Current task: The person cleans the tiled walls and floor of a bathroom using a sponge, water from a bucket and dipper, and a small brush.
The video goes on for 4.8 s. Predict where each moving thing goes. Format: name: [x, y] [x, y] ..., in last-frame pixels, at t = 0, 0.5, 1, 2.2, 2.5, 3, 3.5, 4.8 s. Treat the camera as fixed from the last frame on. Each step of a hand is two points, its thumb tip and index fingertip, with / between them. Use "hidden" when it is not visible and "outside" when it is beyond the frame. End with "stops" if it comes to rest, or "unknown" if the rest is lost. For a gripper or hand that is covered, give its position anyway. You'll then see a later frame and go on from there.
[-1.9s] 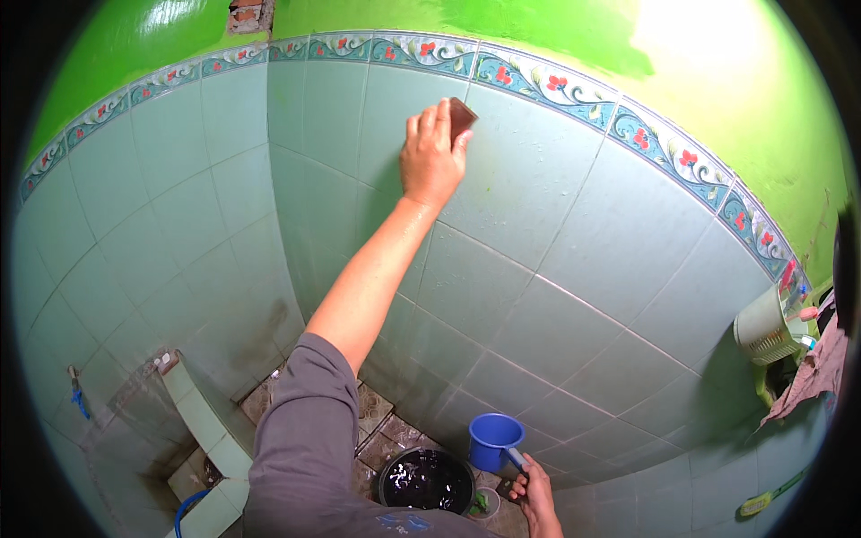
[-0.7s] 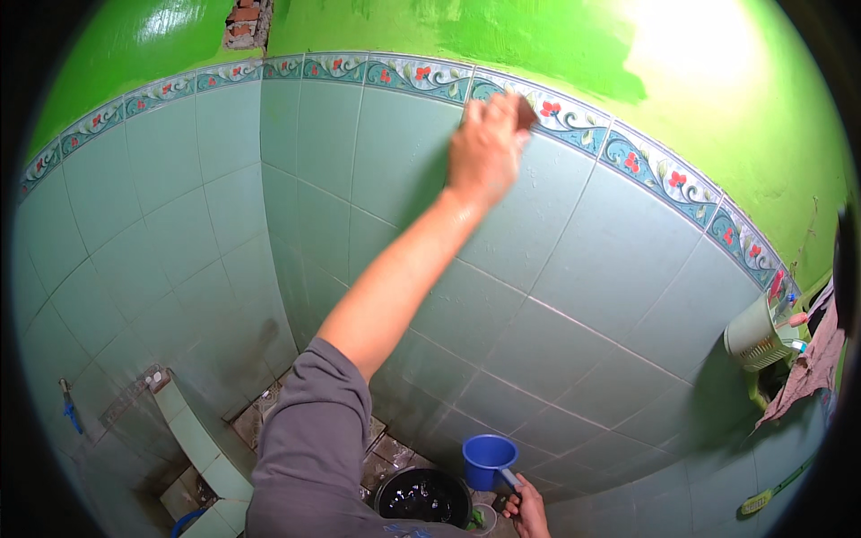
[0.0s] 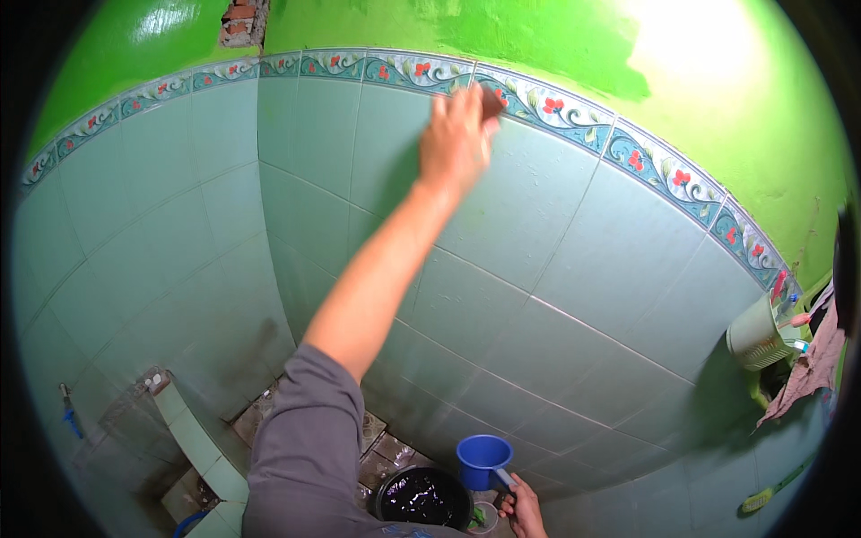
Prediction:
wooden scrub brush: [488, 104] [500, 162] [475, 97] [484, 198] [463, 181] [501, 217] [522, 99] [494, 233]
blue plastic water dipper: [483, 460] [484, 467] [483, 466] [470, 469] [469, 467] [471, 471] [472, 470] [463, 485]
left hand: [490, 121]/[472, 86] [491, 175]/[486, 135] [479, 119]/[465, 81] [480, 222]/[475, 183] [467, 214]/[464, 173] [495, 234]/[485, 196] [533, 132]/[522, 91] [491, 243]/[478, 205]
right hand: [517, 483]/[511, 473] [515, 486]/[509, 477] [511, 494]/[510, 480] [500, 496]/[499, 483] [501, 496]/[499, 482] [501, 497]/[500, 484] [503, 496]/[502, 482] [492, 505]/[491, 493]

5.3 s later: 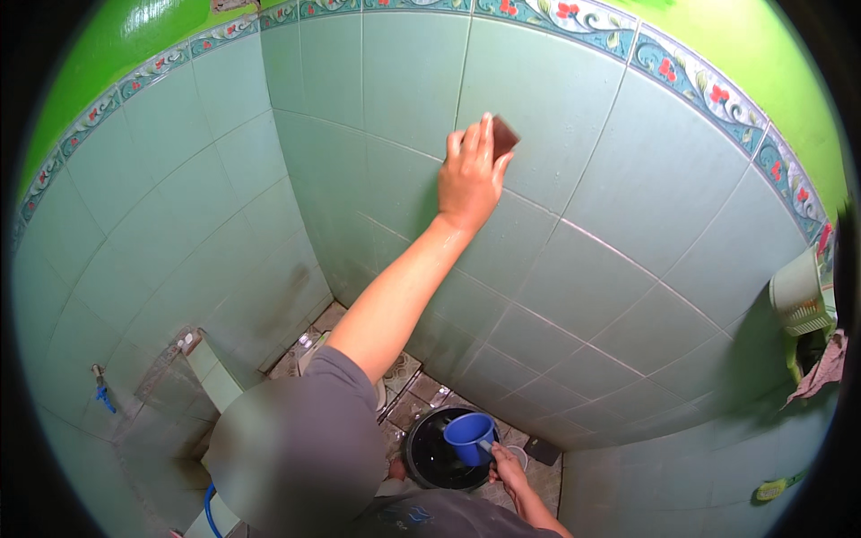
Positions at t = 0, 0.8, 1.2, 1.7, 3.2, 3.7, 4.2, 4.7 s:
wooden scrub brush: [500, 137] [376, 452] [373, 465] [409, 444] [383, 428] [364, 437] [353, 462] [368, 444]
blue plastic water dipper: [470, 437] [467, 447] [441, 451] [464, 450] [547, 289] [539, 431] [452, 413] [399, 387]
left hand: [502, 158]/[480, 121] [372, 447]/[374, 445] [376, 458]/[375, 457] [419, 442]/[411, 442] [385, 420]/[388, 423] [371, 433]/[370, 433] [360, 455]/[360, 456] [367, 435]/[373, 440]
right hand: [492, 449]/[490, 443] [459, 467]/[462, 463] [452, 462]/[454, 456] [490, 468]/[489, 457] [658, 303]/[655, 304] [572, 424]/[568, 426] [458, 402]/[458, 408] [412, 398]/[413, 387]

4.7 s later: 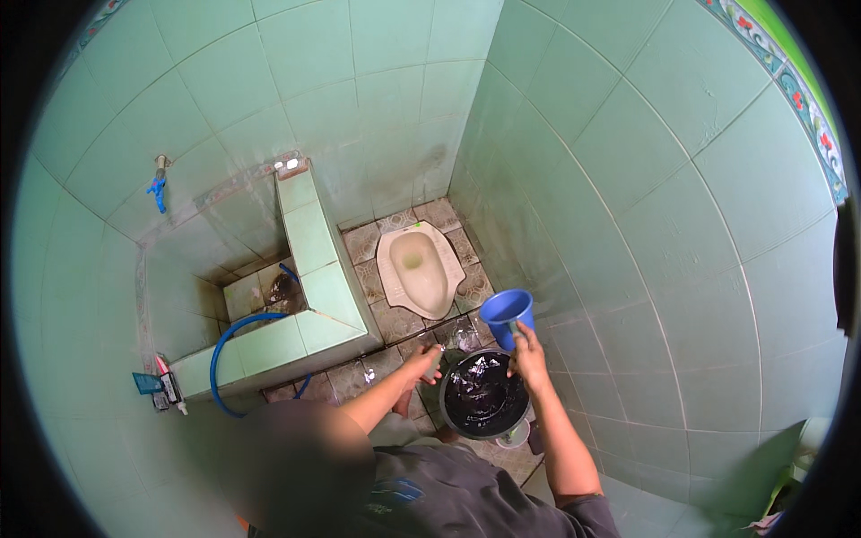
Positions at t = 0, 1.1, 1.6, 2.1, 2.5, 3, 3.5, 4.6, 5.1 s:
wooden scrub brush: [433, 354] [446, 319] [465, 304] [460, 269] [406, 126] [394, 106] [380, 129] [395, 162] [405, 50]
blue plastic water dipper: [507, 317] [418, 267] [394, 213] [357, 188] [352, 195] [345, 205] [340, 209] [337, 213] [349, 204]
left hand: [440, 345]/[438, 351] [437, 316]/[439, 323] [379, 269]/[369, 270] [349, 238]/[339, 237] [352, 238]/[343, 236] [350, 244]/[345, 232] [347, 246]/[344, 233] [346, 248]/[345, 234] [353, 239]/[347, 229]
right hand: [516, 335]/[518, 324] [447, 326]/[438, 326] [474, 295]/[463, 297] [461, 259]/[463, 263] [409, 118]/[420, 129] [394, 101]/[409, 108] [394, 124]/[402, 133] [400, 156]/[410, 162] [389, 54]/[419, 42]

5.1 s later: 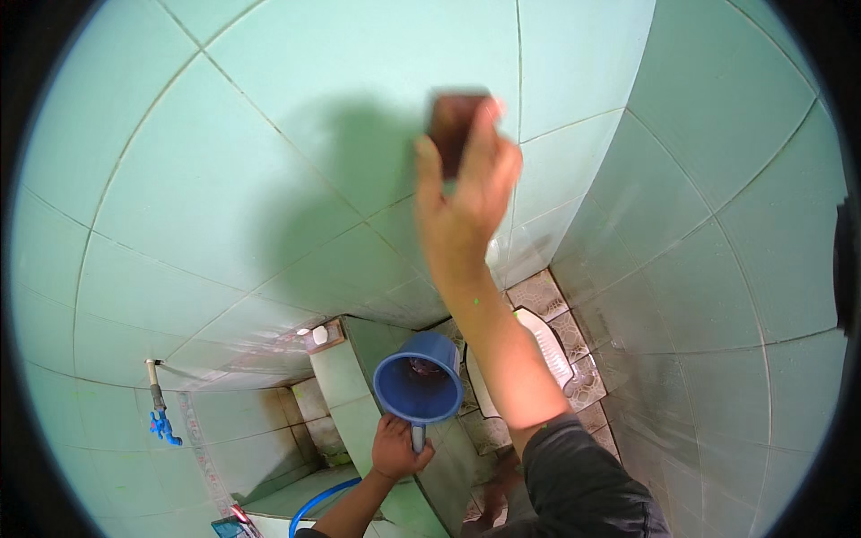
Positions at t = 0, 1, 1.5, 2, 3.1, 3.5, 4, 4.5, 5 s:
wooden scrub brush: [457, 132] [541, 266] [538, 273] [528, 278] [544, 265] [502, 268] [520, 432] [552, 522] outside
blue plastic water dipper: [418, 381] [388, 400] [383, 413] [383, 412] [395, 412] [410, 382] [426, 379] [537, 492] [593, 506]
left hand: [429, 440]/[420, 423] [418, 456]/[410, 438] [416, 468]/[401, 437] [421, 457]/[409, 427] [425, 450]/[419, 429] [423, 443]/[417, 423] [460, 452]/[458, 440] [526, 537]/[527, 521] outside/[512, 532]
right hand: [420, 146]/[491, 104] [536, 260]/[545, 262] [538, 266]/[536, 269] [538, 270]/[532, 274] [547, 259]/[553, 261] [511, 271]/[513, 257] [537, 431]/[516, 427] [531, 527]/[537, 521] [567, 521]/[566, 521]

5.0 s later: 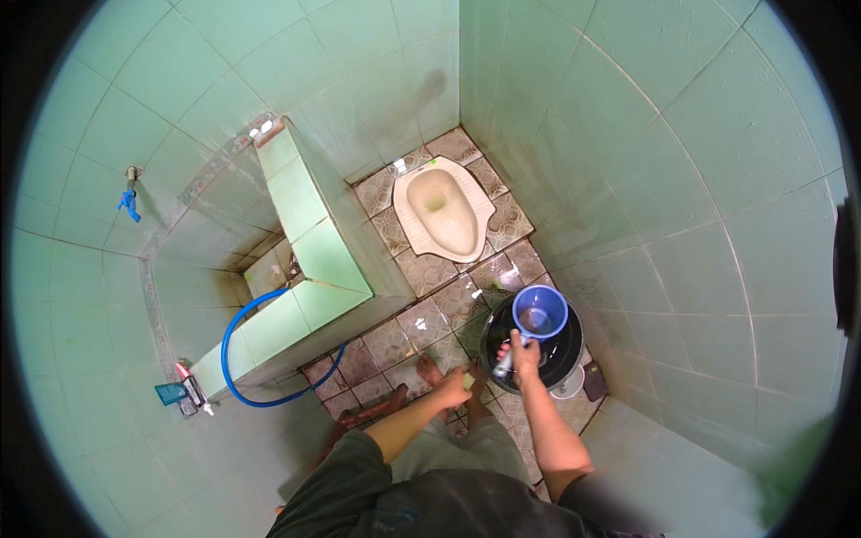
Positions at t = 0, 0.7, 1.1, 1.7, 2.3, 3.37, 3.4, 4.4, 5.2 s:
wooden scrub brush: [467, 382] [434, 373] [437, 348] [452, 285] [417, 259] [320, 242] [320, 242] [313, 239] [312, 239]
blue plastic water dipper: [540, 312] [534, 342] [519, 330] [489, 289] [472, 237] [522, 168] [523, 167] [512, 159] [530, 158]
left hand: [469, 391]/[462, 366] [441, 371]/[428, 368] [450, 348]/[437, 344] [453, 278]/[461, 286] [420, 248]/[420, 257] [325, 242]/[305, 235] [327, 240]/[307, 233] [314, 238]/[301, 243] [314, 236]/[301, 242]
right hand: [515, 332]/[516, 338] [523, 363]/[528, 356] [528, 360]/[531, 353] [509, 341]/[515, 314] [500, 290]/[507, 268] [524, 169]/[522, 168] [528, 168]/[527, 167] [523, 155]/[524, 156] [545, 167]/[545, 170]

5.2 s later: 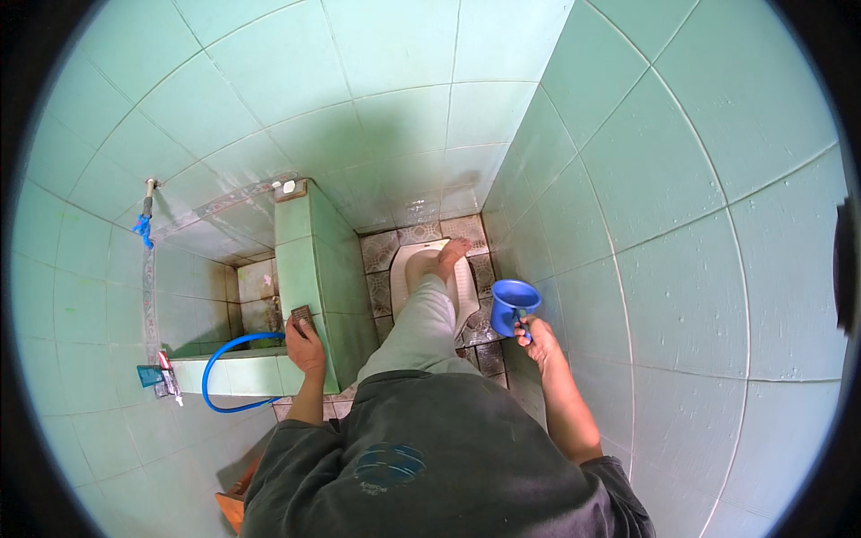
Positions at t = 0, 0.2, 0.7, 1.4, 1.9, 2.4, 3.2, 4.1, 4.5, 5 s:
wooden scrub brush: [301, 320] [298, 322] [299, 320] [300, 318] [297, 322] [298, 319] [304, 319] [280, 376] [274, 389] [274, 393]
blue plastic water dipper: [514, 305] [514, 307] [497, 295] [512, 334] [509, 319] [508, 318] [505, 335] [469, 314] [471, 390] [470, 426]
left hand: [303, 321]/[291, 317] [300, 322]/[289, 318] [300, 321]/[289, 317] [301, 321]/[289, 316] [299, 322]/[288, 318] [300, 321]/[289, 317] [304, 324]/[294, 321] [275, 373]/[278, 371] [269, 386]/[272, 383] [272, 390]/[270, 386]
right hand: [523, 319]/[522, 321] [524, 324]/[522, 326] [483, 297]/[480, 297] [521, 341]/[518, 342] [521, 332]/[518, 334] [517, 327]/[514, 329] [506, 329]/[505, 329] [480, 315]/[478, 326] [479, 388]/[480, 400] [475, 448]/[478, 440]

